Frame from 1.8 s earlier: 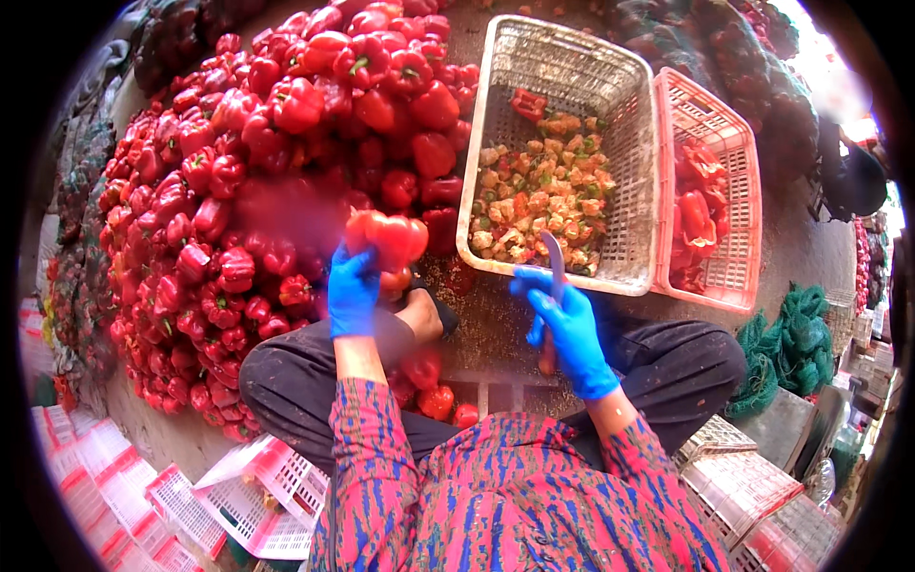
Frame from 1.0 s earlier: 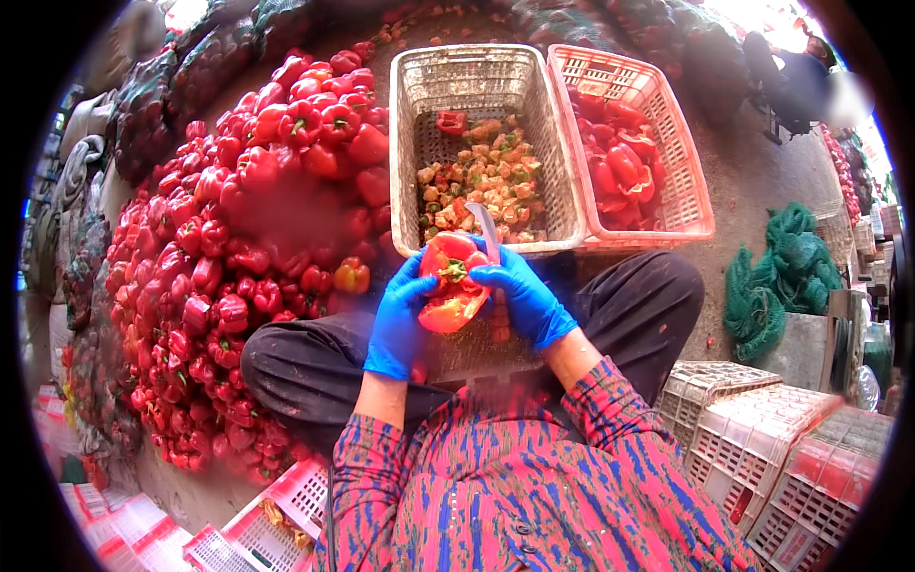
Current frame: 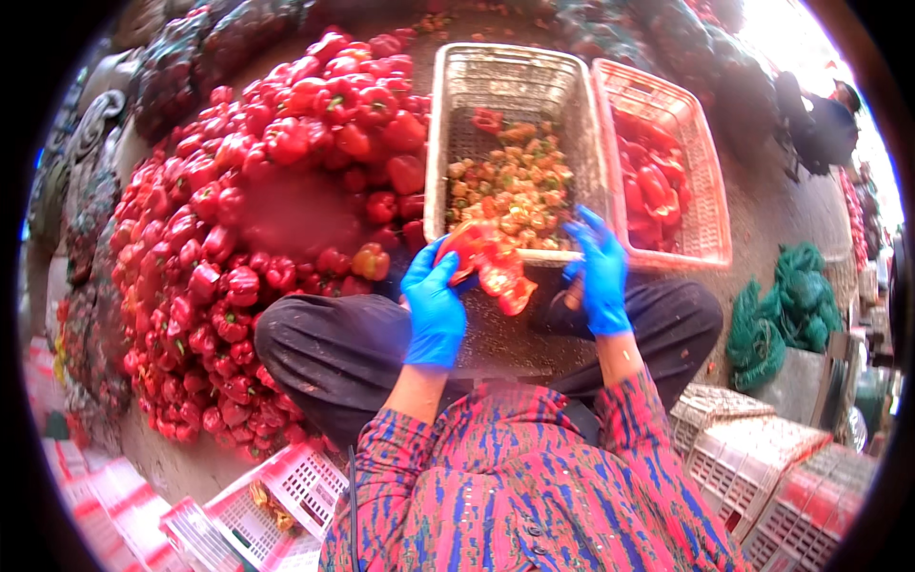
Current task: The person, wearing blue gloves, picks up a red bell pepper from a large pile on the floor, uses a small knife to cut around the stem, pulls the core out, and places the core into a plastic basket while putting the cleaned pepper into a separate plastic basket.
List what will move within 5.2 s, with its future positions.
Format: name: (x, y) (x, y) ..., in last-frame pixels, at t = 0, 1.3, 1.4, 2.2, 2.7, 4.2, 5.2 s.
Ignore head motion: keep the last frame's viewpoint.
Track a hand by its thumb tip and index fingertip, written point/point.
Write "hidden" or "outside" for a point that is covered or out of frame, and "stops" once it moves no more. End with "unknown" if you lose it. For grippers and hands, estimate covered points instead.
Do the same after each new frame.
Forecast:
small curved knife: hidden (531, 326) (530, 323) (492, 266) (467, 230) (469, 201) (512, 229)
red bell pepper: (380, 207) (384, 219) (382, 218) (448, 239) (444, 230) (431, 239) (514, 277)
left hand: (451, 253)/(450, 235) (400, 222)/(374, 209) (396, 219)/(372, 209) (444, 242)/(430, 217) (447, 231)/(415, 214) (415, 249)/(400, 224) (503, 266)/(516, 246)
right hand: (579, 228)/(582, 211) (521, 330)/(519, 319) (520, 327)/(518, 317) (467, 257)/(475, 221) (463, 231)/(465, 257) (455, 215)/(461, 219) (521, 281)/(500, 227)

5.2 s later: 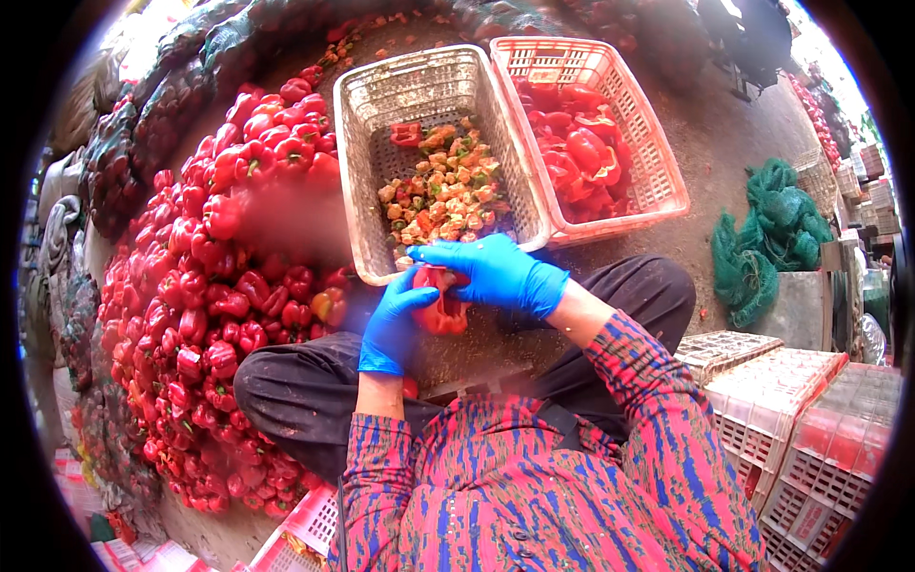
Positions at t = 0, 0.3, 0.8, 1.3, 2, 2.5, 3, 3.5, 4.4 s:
small curved knife: (439, 244) (455, 251) (521, 247) (584, 245) (505, 313) (367, 263) (398, 261) (438, 294) (462, 257)
red bell pepper: (440, 297) (441, 302) (444, 257) hidden hidden hidden hidden hidden hidden
red bell pepper: (369, 271) (369, 271) (369, 271) (369, 271) (376, 279) (333, 288) (366, 280) (365, 275) (414, 289)
left hand: (427, 289)/(441, 263) (424, 296)/(440, 272) (436, 268)/(426, 229) (364, 275)/(352, 269) (386, 276)/(367, 270) (337, 282)/(324, 273) (368, 264)/(355, 258) (350, 260)/(345, 255) (372, 275)/(391, 265)
right hand: (455, 296)/(417, 250) (439, 271)/(446, 260) (466, 263)/(467, 248) (575, 218)/(561, 215) (495, 307)/(488, 306) (364, 273)/(367, 290) (391, 270)/(396, 282) (436, 308)/(446, 311) (433, 285)/(428, 272)

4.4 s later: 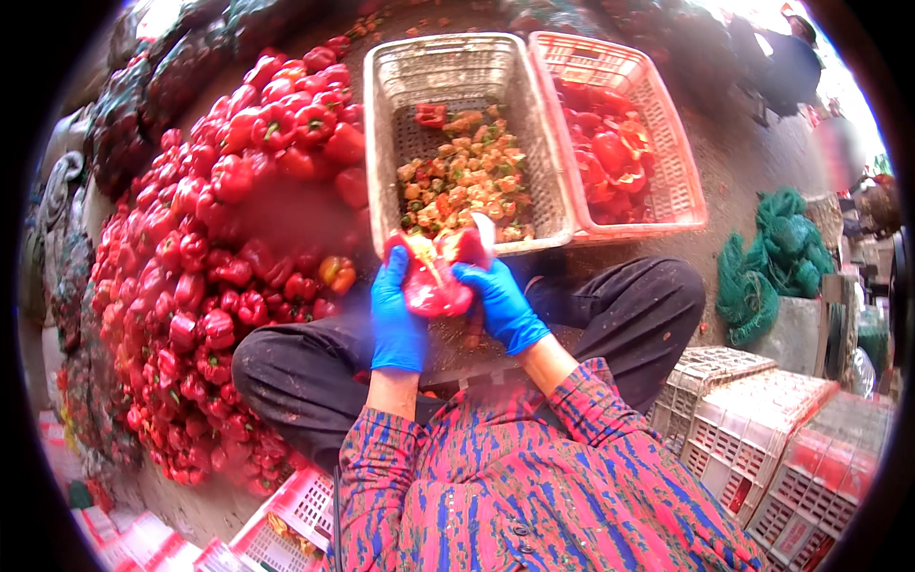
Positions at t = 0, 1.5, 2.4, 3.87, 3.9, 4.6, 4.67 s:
small curved knife: (488, 243) hidden (601, 258) (488, 306) (488, 310) (429, 290) (429, 292)
red bell pepper: (437, 272) (458, 300) hidden hidden hidden hidden hidden
red bell pepper: (352, 186) (352, 186) (359, 189) (398, 275) (397, 275) (402, 261) (403, 261)
pale pepper core: (436, 259) (477, 221) hidden hidden hidden hidden hidden
left hand: (392, 253)/(411, 245) (456, 270)/(477, 266) (350, 178)/(328, 189) (397, 265)/(362, 235) (397, 262)/(360, 234) (394, 249)/(368, 238) (395, 249)/(371, 238)
right hand: (456, 269)/(450, 255) (468, 233)/(472, 202) (592, 237)/(580, 235) (471, 303)/(463, 294) (477, 309)/(468, 305) (424, 293)/(430, 302) (426, 295)/(432, 300)

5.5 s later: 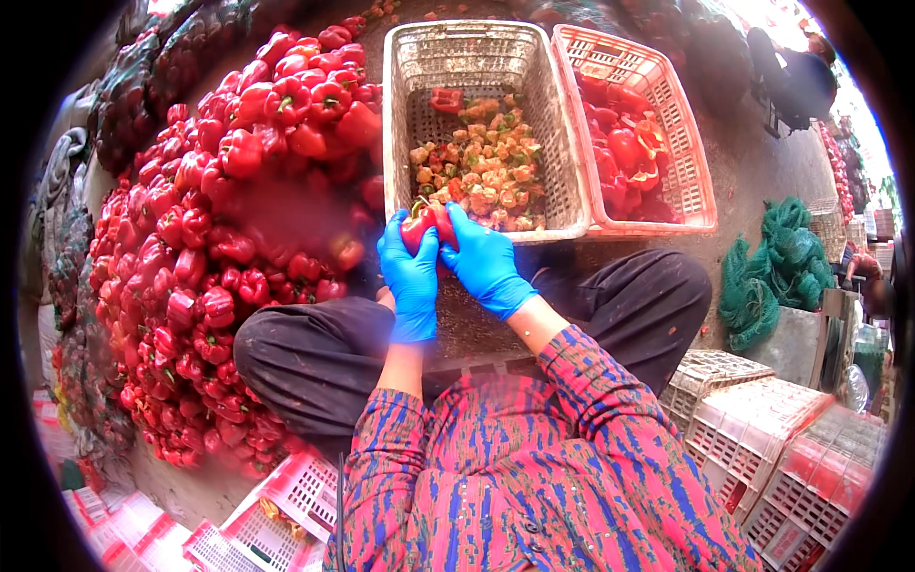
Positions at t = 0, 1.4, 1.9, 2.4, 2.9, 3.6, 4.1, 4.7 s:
small curved knife: hidden (664, 267) (542, 235) (547, 238) (587, 243) (632, 250) (540, 327) (467, 230)
red bell pepper: (429, 227) (654, 236) (541, 273) (504, 281) (486, 270) hidden hidden hidden
red bell pepper: (373, 192) (373, 192) (373, 192) (373, 192) (373, 192) (373, 192) (399, 190) (322, 185)
pale pepper core: hidden (657, 226) (545, 258) (528, 241) (523, 184) hidden hidden hidden
left hand: (432, 231)/(404, 212) (596, 100)/(590, 94) (524, 244)/(540, 227) (491, 254)/(509, 235) (474, 246)/(489, 233) (366, 192)/(350, 182) (402, 195)/(399, 193) (316, 185)/(313, 180)
right hand: (440, 249)/(451, 206) (657, 251)/(652, 241) (542, 275)/(563, 216) (526, 263)/(519, 213) (508, 200)/(527, 163) (627, 226)/(612, 222) (534, 322)/(517, 321) (443, 246)/(446, 228)

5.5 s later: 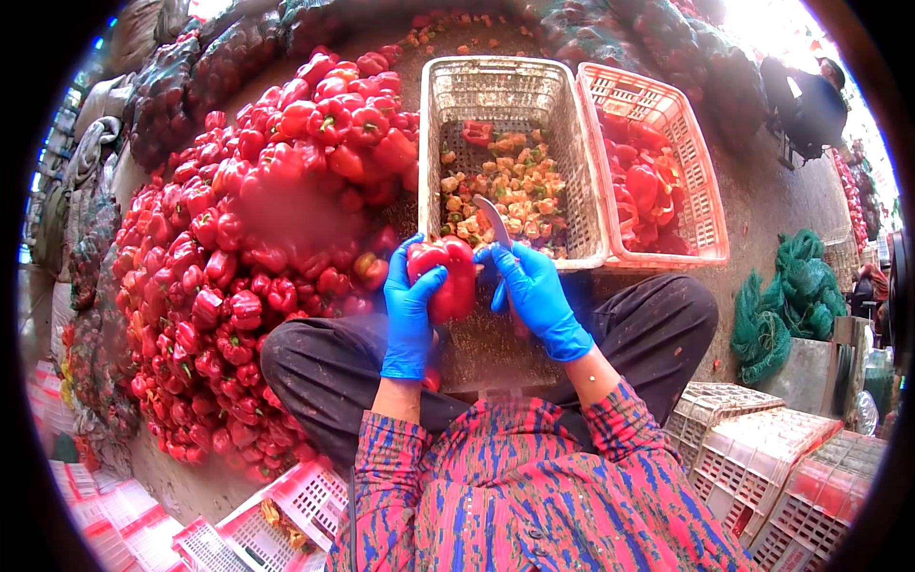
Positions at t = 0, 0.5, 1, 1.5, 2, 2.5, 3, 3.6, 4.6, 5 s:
small curved knife: (503, 240) (480, 275) (503, 252) (525, 266) (529, 263) (534, 259) (539, 256) hidden (586, 282) (536, 238)
red bell pepper: (443, 276) (445, 277) (468, 267) (491, 304) (466, 287) (505, 287) (490, 317) (503, 304) hidden hidden
red bell pepper: (396, 150) (396, 150) (396, 150) (396, 150) (396, 150) (396, 150) (396, 150) (396, 150) (389, 149) (381, 168)
pale pepper core: hidden hidden hidden (487, 290) (505, 281) (525, 272) (518, 273) (512, 215) hidden hidden
left hand: (441, 271)/(421, 235) (452, 267)/(423, 241) (454, 260)/(442, 230) (480, 310)/(482, 267) (424, 249)/(442, 247) (492, 273)/(507, 253) (494, 304)/(514, 288) (496, 286)/(515, 272) (407, 141)/(375, 150) (381, 169)/(365, 157)
right hand: (492, 251)/(479, 262) (477, 284)/(472, 304) (468, 279)/(486, 226) (513, 307)/(498, 289) (495, 316)/(508, 286) (529, 299)/(522, 224) (520, 271)/(514, 266) (512, 220)/(517, 183) (584, 264)/(570, 265) (533, 239)/(518, 245)

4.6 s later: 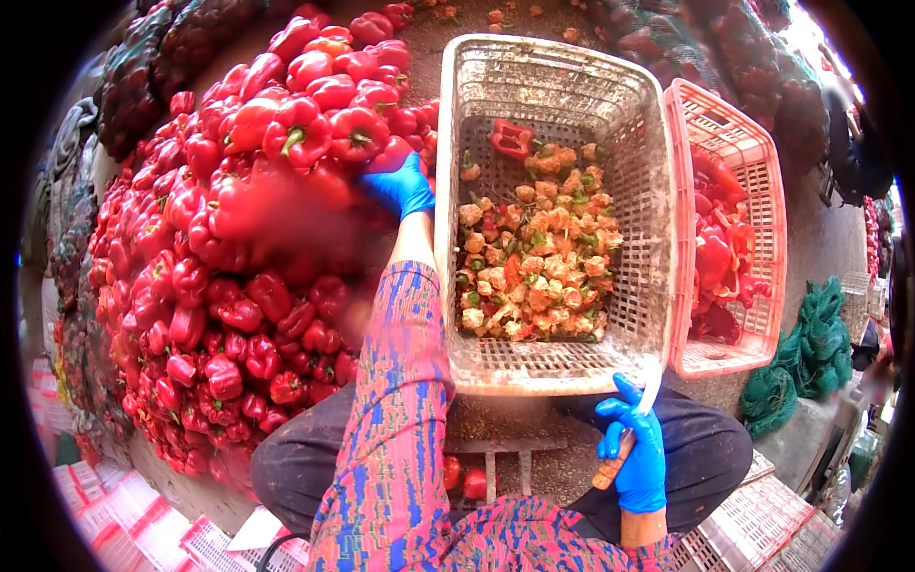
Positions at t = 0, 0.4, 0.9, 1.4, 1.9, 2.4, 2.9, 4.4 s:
small curved knife: (635, 422) (594, 377) (467, 391) (531, 382) (526, 340) hidden hidden hidden
red bell pepper: (390, 157) (379, 209) (413, 371) (486, 389) (496, 366) (457, 359) (483, 401) (525, 431)
left hand: (416, 147)/(371, 155) (377, 214)/(354, 185) (425, 395)/(375, 343) (503, 430)/(468, 373) (502, 386)/(480, 374) (467, 387)/(423, 366) (439, 405)/(479, 362) (520, 429)/(520, 398)
right hand: (641, 405)/(620, 384) (591, 384)/(568, 375) (463, 412)/(465, 415) (500, 426)/(509, 343) (508, 371)/(517, 331) (483, 369)/(496, 358) (709, 356)/(740, 328) (581, 363)/(618, 318)

